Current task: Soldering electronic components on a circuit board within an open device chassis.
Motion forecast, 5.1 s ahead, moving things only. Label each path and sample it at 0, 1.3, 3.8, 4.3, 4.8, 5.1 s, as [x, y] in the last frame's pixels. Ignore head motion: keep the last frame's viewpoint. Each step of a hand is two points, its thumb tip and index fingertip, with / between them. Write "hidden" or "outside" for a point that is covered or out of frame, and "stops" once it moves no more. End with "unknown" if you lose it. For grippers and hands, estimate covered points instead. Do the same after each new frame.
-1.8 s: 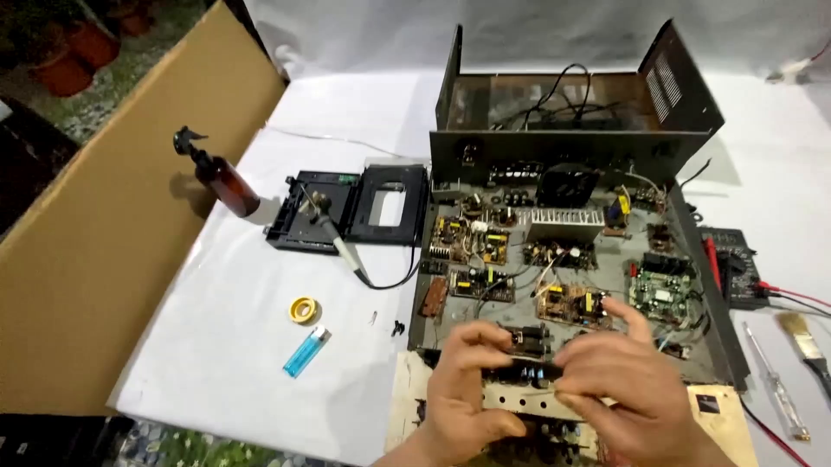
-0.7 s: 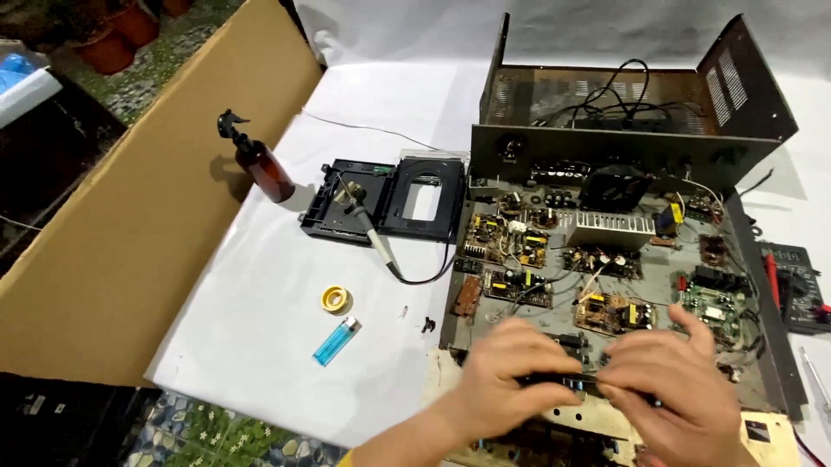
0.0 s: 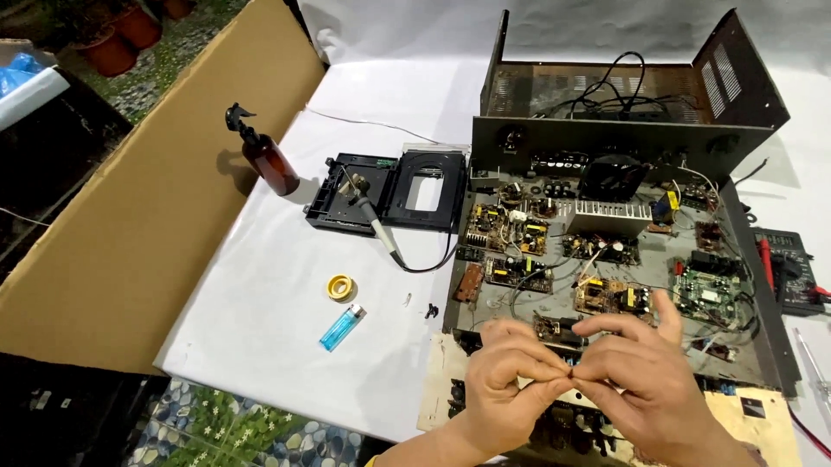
grey and white soldering iron: [374, 222] [374, 222] hidden hidden outside outside
thin strand of solder wire: [570, 375] [248, 383] [373, 309] [384, 308] [471, 247] [528, 207]
left hand: [571, 377]/[566, 377] [226, 420]/[236, 433] [341, 321]/[341, 322] [340, 319]/[345, 322] [489, 232]/[492, 236] [525, 198]/[522, 203]
right hand: [573, 375]/[581, 393] [400, 242]/[384, 234] unknown

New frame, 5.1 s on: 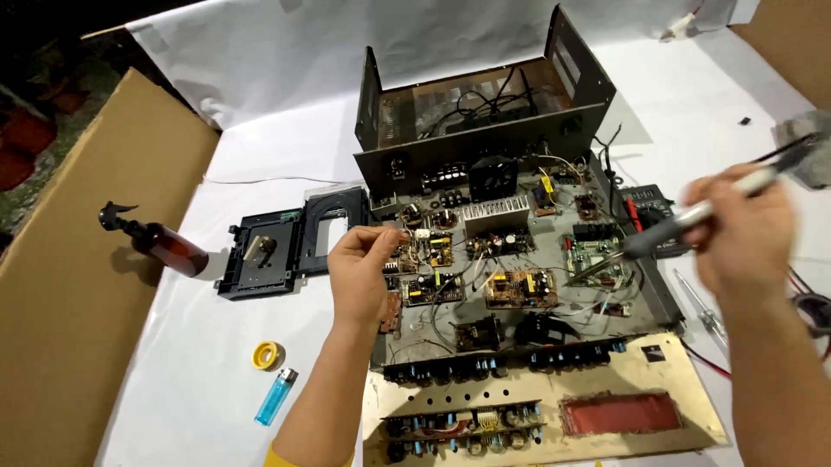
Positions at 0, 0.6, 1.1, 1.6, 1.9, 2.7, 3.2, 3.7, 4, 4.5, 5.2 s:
grey and white soldering iron: [682, 221] [598, 235] [541, 255] [559, 229] [561, 270] [556, 272] [655, 201] [718, 227] [659, 260] [638, 284] [659, 311]
thin strand of solder wire: [400, 237] [340, 280] [344, 311] [291, 353] [310, 351] [315, 346] [410, 295] [478, 264] [482, 272] [446, 294] [373, 339]
left hand: [393, 230]/[394, 235] [324, 279]/[322, 283] [328, 308]/[327, 313] [266, 362]/[272, 371] [289, 355]/[292, 362] [298, 348]/[303, 359] [407, 293]/[403, 296] [476, 260]/[472, 262] [481, 277]/[475, 277] [438, 298]/[441, 297] [351, 336]/[354, 343]
right hand: [715, 184]/[727, 177] [584, 237]/[581, 242] [520, 255]/[527, 267] [565, 244]/[557, 249] [539, 299]/[542, 281] [543, 297]/[544, 282] [624, 239]/[596, 221] [751, 202]/[693, 222] [626, 276]/[630, 263] [620, 292]/[613, 280] [661, 308]/[647, 296]

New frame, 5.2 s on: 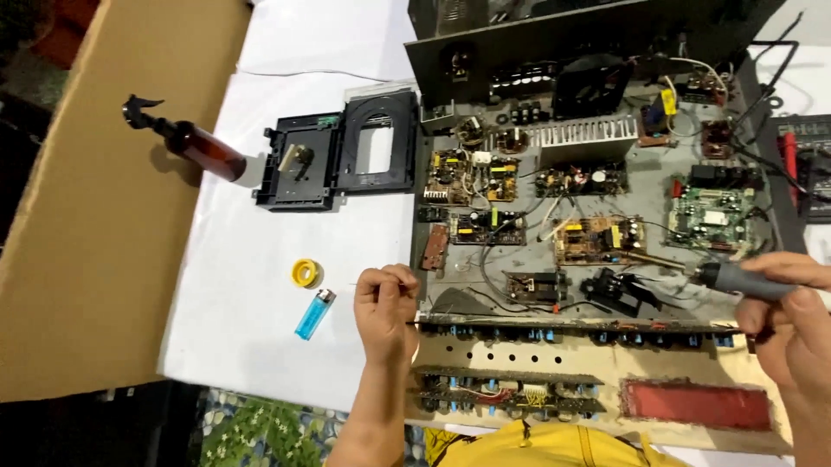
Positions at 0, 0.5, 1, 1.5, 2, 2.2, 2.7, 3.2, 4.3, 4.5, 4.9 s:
grey and white soldering iron: [786, 293] [811, 288] [809, 293] outside outside [814, 296] outside [816, 264] [712, 218] [695, 212] [671, 218]
thin strand of solder wire: [413, 285] [411, 285] [414, 283] [410, 286] [407, 282] [419, 287] [471, 284] [622, 216] [551, 243] stops
left hand: [389, 280]/[392, 287] [399, 276]/[401, 286] [405, 279]/[405, 284] [401, 282]/[397, 294] [395, 278]/[394, 283] [407, 285]/[402, 287] [472, 288]/[472, 287] [615, 217]/[603, 221] [550, 246]/[542, 246] [544, 243]/[539, 244] [543, 245]/[538, 244]
right hand: [792, 291]/[772, 271] [819, 288]/[791, 272] [819, 289]/[787, 273] outside [809, 305]/outside [771, 288]/[796, 285] [821, 276]/outside [771, 264]/[788, 251] [676, 231]/[685, 217] [663, 223]/[672, 208] [644, 226]/[651, 211]

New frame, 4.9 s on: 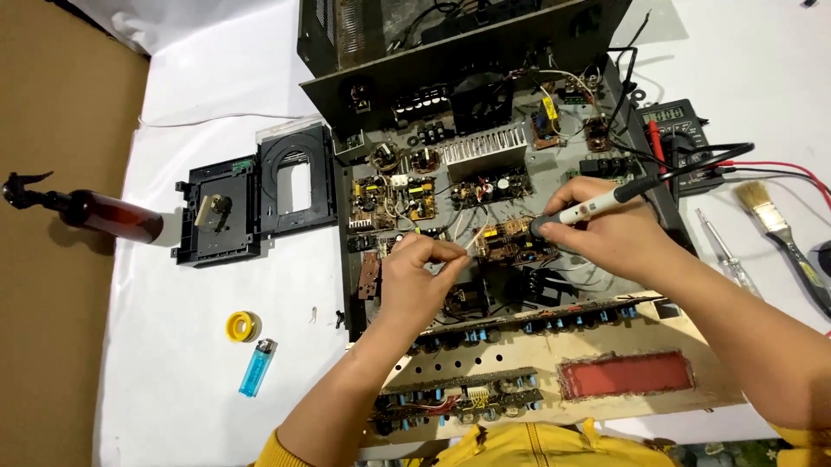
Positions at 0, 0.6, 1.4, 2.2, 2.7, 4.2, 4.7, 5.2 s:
grey and white soldering iron: [566, 217] [564, 223] [561, 225] [562, 237] [563, 238] [585, 245] [577, 257] [574, 263]
left hand: [463, 259]/[457, 260] [457, 259]/[454, 259] [453, 259]/[451, 258] [461, 264]/[457, 263] [459, 262]/[458, 262] [473, 269]/[462, 276] stops
right hand: [546, 227]/[550, 212] [546, 231]/[547, 218] [544, 231]/[545, 220] [544, 244]/[544, 232] [543, 247]/[543, 234] [560, 255]/[565, 242] [553, 267]/[557, 255] [549, 274]/[556, 261]

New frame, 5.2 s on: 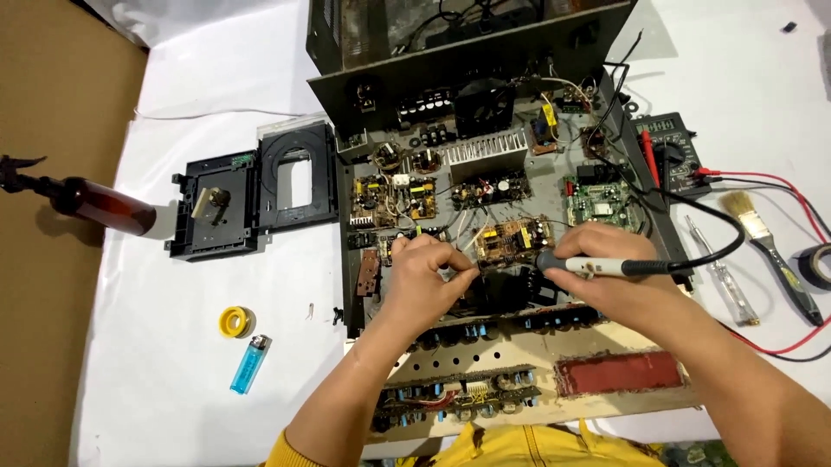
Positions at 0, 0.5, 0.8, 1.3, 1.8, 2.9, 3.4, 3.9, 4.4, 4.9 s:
grey and white soldering iron: [573, 263] [601, 243] [642, 244] [630, 249] [619, 267] [620, 266] [618, 268] [628, 265] [617, 270] [607, 269]
thin strand of solder wire: [476, 270] [479, 268] [517, 260] [517, 258] [515, 259] [520, 261] [520, 261] [513, 258] stops
left hand: [477, 273]/[465, 279] [480, 270]/[468, 274] [515, 261]/[502, 268] [516, 259]/[507, 268] [516, 261]/[505, 268] [518, 263]/[507, 268] [520, 262]/[507, 270] [513, 260]/[500, 267] stops
right hand: [548, 273]/[556, 261] [575, 253]/[587, 238] [616, 245]/[630, 237] [606, 252]/[618, 240] [596, 270]/[598, 260] [592, 266]/[609, 262] [589, 265]/[606, 265] [600, 266]/[612, 256] [590, 272]/[603, 261] [584, 270]/[594, 261]

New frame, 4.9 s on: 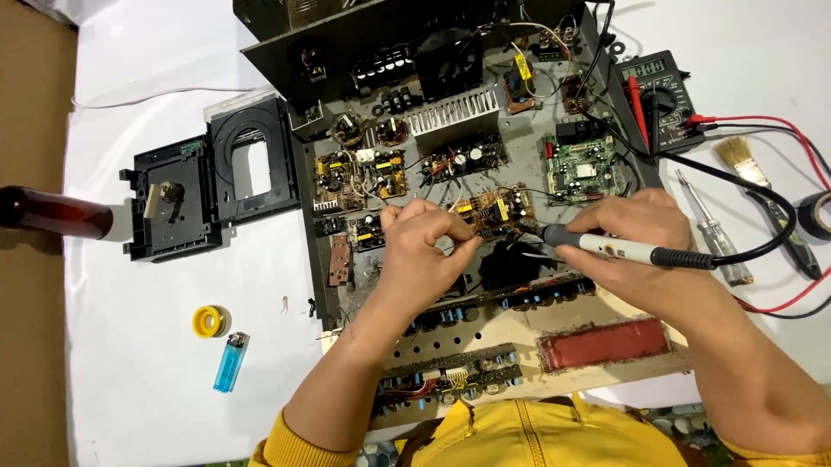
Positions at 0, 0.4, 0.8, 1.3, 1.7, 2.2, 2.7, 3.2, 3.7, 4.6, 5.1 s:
grey and white soldering iron: [586, 241] [586, 242] [736, 165] [693, 154] [569, 155] [535, 170] [526, 175] [494, 177] [567, 153] [551, 163] [542, 166]
thin strand of solder wire: [479, 237] [480, 239] [475, 239] [480, 196] [450, 201] [447, 208] [447, 208] [446, 204] [468, 192] [467, 184] [464, 184]
left hand: [479, 239]/[465, 249] [478, 240]/[466, 249] [477, 238]/[460, 252] [481, 195]/[465, 211] [453, 206]/[437, 217] [448, 213]/[433, 222] [440, 213]/[432, 217] [434, 207]/[431, 208] [461, 188]/[453, 199] [457, 185]/[456, 185] [455, 184]/[455, 186]
right hand: [561, 243]/[572, 232] [557, 246]/[573, 234] [695, 173]/[713, 152] [660, 167]/[678, 142] [543, 173]/[564, 160] [513, 187]/[525, 174] [509, 192]/[517, 175] [479, 195]/[492, 186] [541, 174]/[553, 158] [536, 175]/[534, 156] [526, 181]/[534, 168]

